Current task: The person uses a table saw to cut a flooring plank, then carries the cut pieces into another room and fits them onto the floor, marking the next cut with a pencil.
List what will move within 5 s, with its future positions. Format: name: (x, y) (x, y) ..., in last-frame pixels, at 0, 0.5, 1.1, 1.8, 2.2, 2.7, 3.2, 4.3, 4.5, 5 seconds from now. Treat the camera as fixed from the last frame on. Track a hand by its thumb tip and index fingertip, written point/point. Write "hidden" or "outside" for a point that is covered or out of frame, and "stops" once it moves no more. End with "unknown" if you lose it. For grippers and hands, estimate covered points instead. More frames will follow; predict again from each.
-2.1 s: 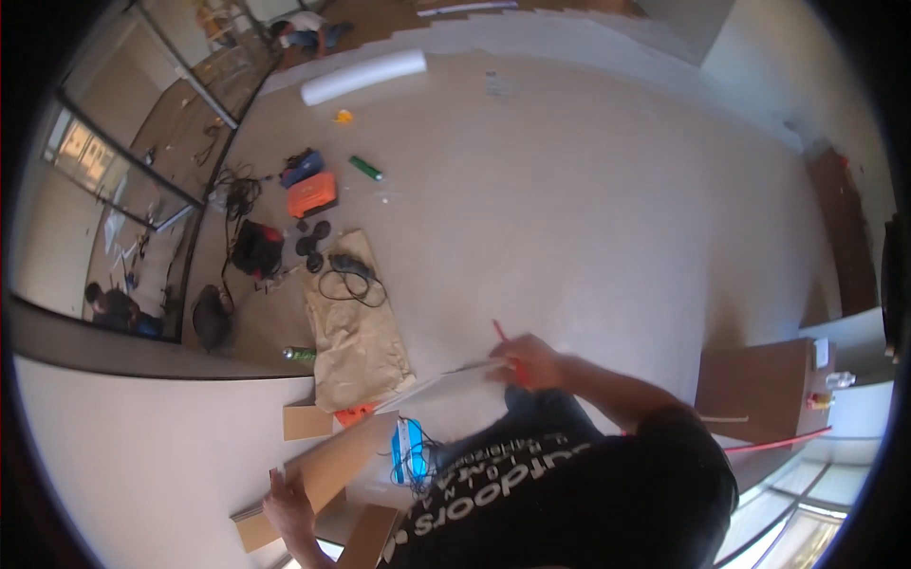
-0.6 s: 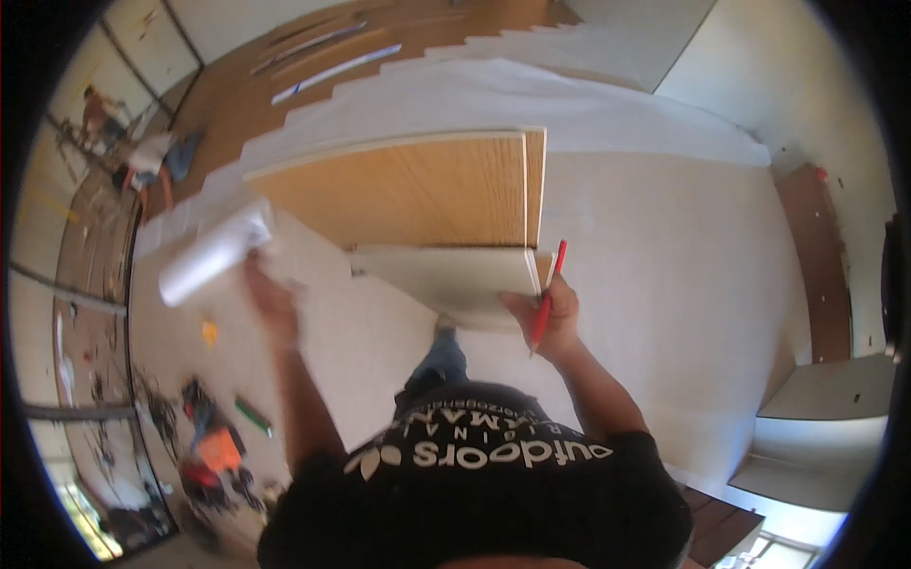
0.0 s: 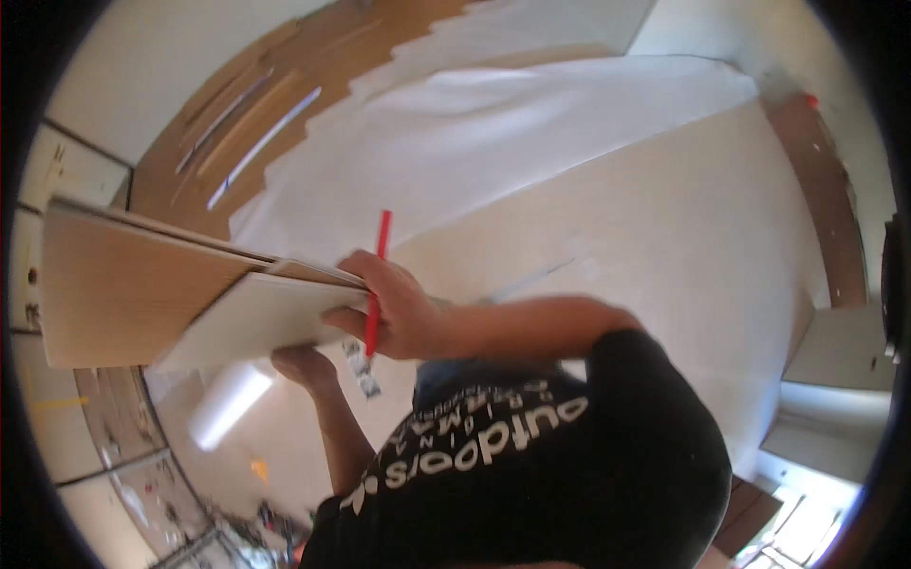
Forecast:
red pencil: (377, 287) (474, 96) hidden hidden hidden outside outside outside outside outside
short flooring plank with pale underside: (256, 320) (252, 173) (276, 114) (274, 48) outside outside outside outside outside outside
medium wood-look flooring plank: (306, 269) hidden hidden hidden hidden hidden hidden hidden hidden outside
long wood-look flooring plank: (121, 284) (240, 118) (287, 89) (280, 26) outside outside outside outside outside outside
left hand: (292, 368)/(310, 346) (227, 182)/(233, 202) (256, 113)/(252, 130) (264, 49)/(262, 55) outside/(290, 3) outside outside outside outside outside
right hand: (331, 316)/(336, 271) (471, 105)/(466, 101) (480, 55)/(482, 54) (410, 4)/(416, 6) outside outside outside outside outside outside

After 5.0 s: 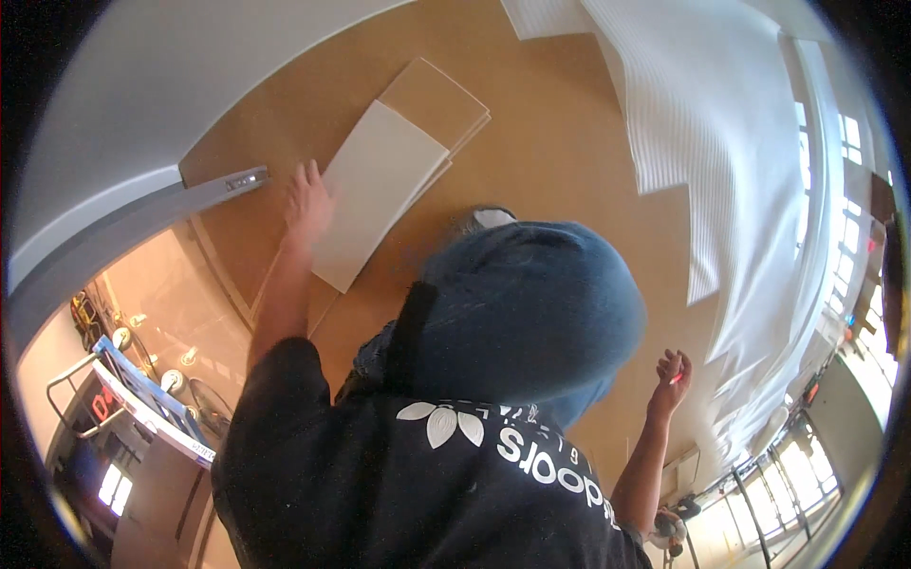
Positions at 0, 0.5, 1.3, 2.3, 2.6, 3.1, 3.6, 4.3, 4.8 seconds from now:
red pencil: (678, 378) (672, 318) (640, 191) (594, 138) (600, 128) (618, 127) (596, 55) (586, 27) (603, 48)
short flooring plank with pale underside: (373, 192) (414, 194) (562, 57) (535, 48) (542, 42) (544, 29) (554, 24) (550, 22) (543, 23)
left hand: (343, 192)/(315, 171) (413, 214)/(377, 167) (550, 90)/(578, 86) (503, 33)/(496, 4) (508, 34)/(503, 5) (511, 42)/(505, 8) stops
right hand: (675, 356)/(674, 350) (585, 234)/(587, 228) (653, 164)/(633, 160) (579, 134)/(587, 148) (586, 123)/(591, 137) (612, 104)/(598, 120) (590, 39)/(589, 45) (558, 36)/(594, 16) (575, 32)/(578, 31)

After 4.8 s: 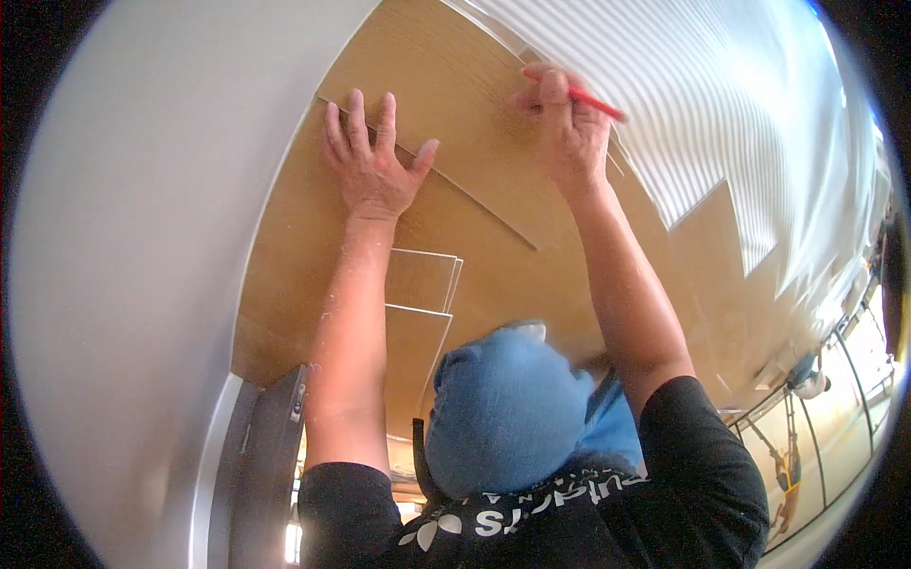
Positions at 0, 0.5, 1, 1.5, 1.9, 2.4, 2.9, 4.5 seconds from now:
red pencil: (576, 95) (569, 93) (567, 97) (570, 96) (653, 269) (509, 277) (474, 311) (743, 334)
short flooring plank with pale underside: (463, 117) (468, 114) (469, 114) (470, 114) (513, 153) stops
medium wood-look flooring plank: (413, 356) (413, 356) (413, 356) (413, 356) (413, 356) (413, 347) (426, 331) (426, 331)
long wood-look flooring plank: (421, 280) (421, 280) (421, 280) (421, 280) (421, 280) (421, 280) (392, 277) (815, 285)
right hand: (520, 93)/(523, 69) (535, 70)/(545, 70) (531, 70)/(539, 72) (532, 72)/(539, 72) (632, 227)/(627, 212) (500, 305)/(499, 286) (478, 345)/(475, 326) (754, 330)/(755, 309)

